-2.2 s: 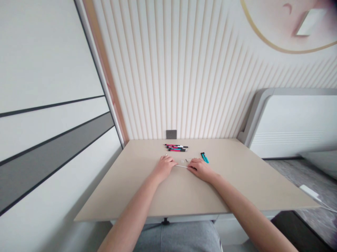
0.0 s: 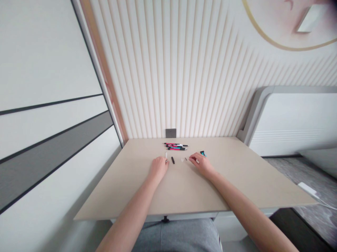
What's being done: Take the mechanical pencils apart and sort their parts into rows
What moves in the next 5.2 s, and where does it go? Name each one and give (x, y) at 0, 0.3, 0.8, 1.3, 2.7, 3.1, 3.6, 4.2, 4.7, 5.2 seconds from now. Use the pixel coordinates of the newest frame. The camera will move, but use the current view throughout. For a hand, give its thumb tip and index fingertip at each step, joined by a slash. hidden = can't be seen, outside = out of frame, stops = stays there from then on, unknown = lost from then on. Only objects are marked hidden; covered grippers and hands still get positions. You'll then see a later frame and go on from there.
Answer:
black pencil grip: (195, 160) (192, 161) (181, 161) (180, 163) (171, 161) (171, 161) (171, 161) stops
left hand: (168, 162)/(166, 165) (169, 160)/(167, 162) (180, 165)/(181, 163) (178, 163)/(179, 162) (171, 157)/(171, 156) (171, 157)/(172, 156) (171, 159)/(173, 160) (173, 163)/(176, 161) stops
right hand: (191, 159)/(190, 161) (192, 156)/(192, 158) (185, 160)/(184, 160) (183, 168)/(181, 167) (190, 159)/(187, 159) (190, 160)/(186, 159) (189, 161)/(184, 161) (188, 162)/(184, 162) (188, 162)/(184, 162) (188, 145)/(186, 144)

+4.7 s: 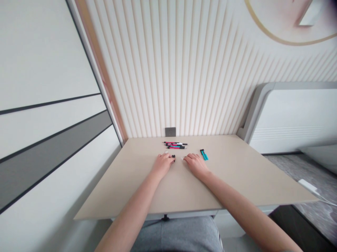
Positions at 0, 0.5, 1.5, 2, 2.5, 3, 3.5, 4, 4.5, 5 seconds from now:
white pencil barrel with black end: (178, 143) (177, 143) (177, 155) stops
black pencil grip: (185, 144) (184, 144) (186, 155) (186, 157) (187, 154) (184, 154) (185, 153) (185, 155) (185, 154) (185, 157)
left hand: (173, 160)/(176, 161) (173, 162)/(176, 160) (169, 155)/(170, 155) stops
right hand: (187, 160)/(184, 161) (188, 144)/(186, 143) (190, 156)/(188, 159) (191, 154)/(191, 163) (192, 152)/(192, 160) (190, 152)/(187, 154) (189, 153)/(188, 152) (190, 153)/(188, 161) (188, 156)/(187, 152) (187, 157)/(185, 158)

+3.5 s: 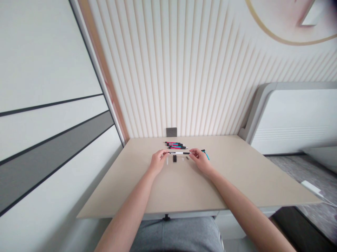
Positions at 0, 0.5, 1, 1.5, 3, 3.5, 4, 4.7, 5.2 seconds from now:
white pencil barrel with black end: (177, 153) (177, 154) (177, 153) (177, 155) (179, 157) (179, 158) (179, 158) (178, 159) (170, 151)
black pencil grip: (186, 153) (186, 155) (186, 154) (186, 157) (184, 166) stops
right hand: (191, 154)/(189, 152) (191, 153)/(189, 161) (189, 156)/(188, 153) (188, 157)/(186, 158) (185, 163)/(183, 162) (184, 162)/(186, 166) (184, 163)/(185, 167) stops

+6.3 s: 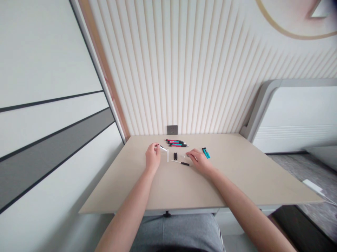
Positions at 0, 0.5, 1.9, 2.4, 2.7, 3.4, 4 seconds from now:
white pencil barrel with black end: (163, 148) (165, 152) (167, 152) (179, 150) (183, 150) (213, 142) (212, 147)
left hand: (159, 146)/(160, 145) (163, 147)/(164, 147) (165, 148)/(166, 147) (177, 156)/(178, 155) (183, 163)/(186, 161) (183, 166)/(187, 166) (182, 166)/(186, 167)
right hand: (190, 155)/(186, 156) (190, 157)/(187, 158) (187, 158)/(183, 158) (184, 157)/(180, 151) (187, 156)/(181, 154) (213, 144)/(213, 143) (213, 144)/(214, 145)

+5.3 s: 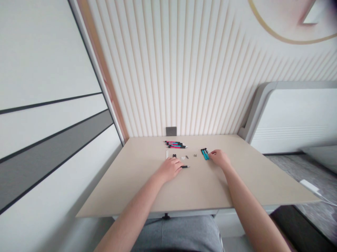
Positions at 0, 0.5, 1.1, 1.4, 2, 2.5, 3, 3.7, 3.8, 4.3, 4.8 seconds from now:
black pencil grip: (184, 167) (183, 167) (183, 162) (187, 157) (190, 163) (191, 163) (190, 165) (189, 174) stops
thin white inner tube: hidden (176, 168) (178, 163) (179, 159) (180, 162) (165, 151) (178, 157) (180, 163) (179, 162) (161, 153) (165, 156)
left hand: (181, 169)/(184, 167) (181, 169)/(181, 168) (179, 164)/(181, 164) (176, 161)/(177, 161) (177, 163)/(180, 163) (164, 153)/(166, 153) (174, 159)/(176, 160) (177, 166)/(179, 166) (176, 164)/(179, 165) (162, 156)/(162, 153) (165, 159)/(166, 158)
right hand: (210, 154)/(210, 155) (210, 152)/(209, 152) (187, 162)/(183, 163) (190, 158)/(188, 158) (186, 166)/(182, 162) (187, 163)/(185, 165) (186, 167)/(183, 166) (185, 161)/(183, 162) (186, 159)/(184, 161) (192, 161)/(194, 164) (191, 160)/(193, 163)

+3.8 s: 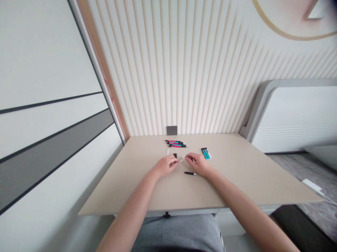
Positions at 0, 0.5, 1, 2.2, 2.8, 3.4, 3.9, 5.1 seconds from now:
black pencil grip: (190, 173) (190, 173) (190, 173) (190, 173) (190, 173) (190, 169) (192, 163) (181, 159)
thin white inner tube: (180, 161) (162, 152) (166, 155) (166, 155) (166, 156) (167, 155) (167, 155) hidden
left hand: (177, 164)/(180, 164) (162, 155)/(163, 152) (166, 158)/(167, 157) (165, 157)/(167, 156) (165, 158)/(168, 156) (170, 159)/(170, 155) (171, 161)/(170, 157) (177, 161)/(179, 161)
right hand: (187, 158)/(185, 160) (193, 160)/(195, 163) (192, 159)/(194, 162) (192, 157)/(191, 157) (193, 157)/(191, 157) (186, 172)/(186, 171) (187, 165)/(187, 168) (187, 159)/(183, 158)

